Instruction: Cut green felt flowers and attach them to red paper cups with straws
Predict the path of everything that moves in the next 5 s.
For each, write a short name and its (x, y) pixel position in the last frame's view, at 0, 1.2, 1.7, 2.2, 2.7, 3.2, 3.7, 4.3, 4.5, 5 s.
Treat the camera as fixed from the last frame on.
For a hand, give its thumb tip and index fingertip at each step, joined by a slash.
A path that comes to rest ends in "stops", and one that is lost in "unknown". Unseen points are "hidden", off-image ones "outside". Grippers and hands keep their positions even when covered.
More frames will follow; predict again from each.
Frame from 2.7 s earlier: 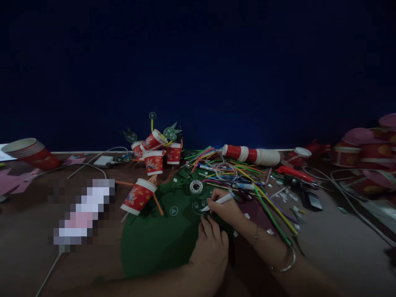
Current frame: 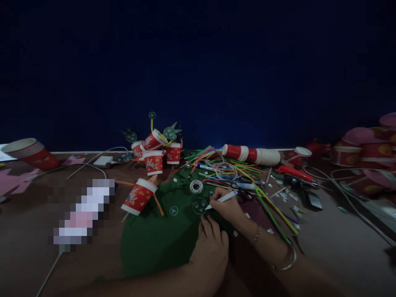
right hand: (212, 199)/(217, 202) (212, 199)/(217, 201) (206, 201)/(212, 203) (203, 204)/(209, 206) (204, 204)/(210, 206) (209, 195)/(217, 201) (211, 199)/(216, 203) (208, 199)/(214, 203) (204, 203)/(210, 205) (206, 197)/(213, 202)

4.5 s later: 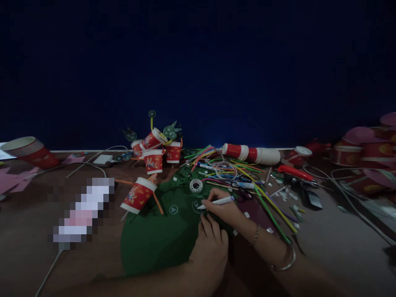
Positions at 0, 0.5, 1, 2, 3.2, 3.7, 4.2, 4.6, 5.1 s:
white marker pen: (217, 203) (219, 200) (218, 203) (233, 190) (223, 225) (212, 205) (201, 185) (201, 185) hidden
round green felt face cutout: (200, 205) (200, 205) (200, 205) (200, 205) (200, 205) (200, 205) (202, 210) (208, 196) (198, 187)
left hand: (220, 240)/(216, 230) (221, 241)/(216, 230) (221, 240)/(217, 229) (211, 214)/(210, 213) (205, 219)/(206, 221) (181, 199)/(184, 185) (182, 197)/(186, 188) (196, 192)/(195, 188) (192, 188)/(190, 189)
right hand: (204, 202)/(210, 204) (206, 197)/(213, 201) (205, 202)/(211, 205) (223, 179)/(223, 189) (203, 213)/(208, 226) (207, 176)/(209, 185) (202, 214)/(205, 200) (211, 191)/(213, 184) unknown

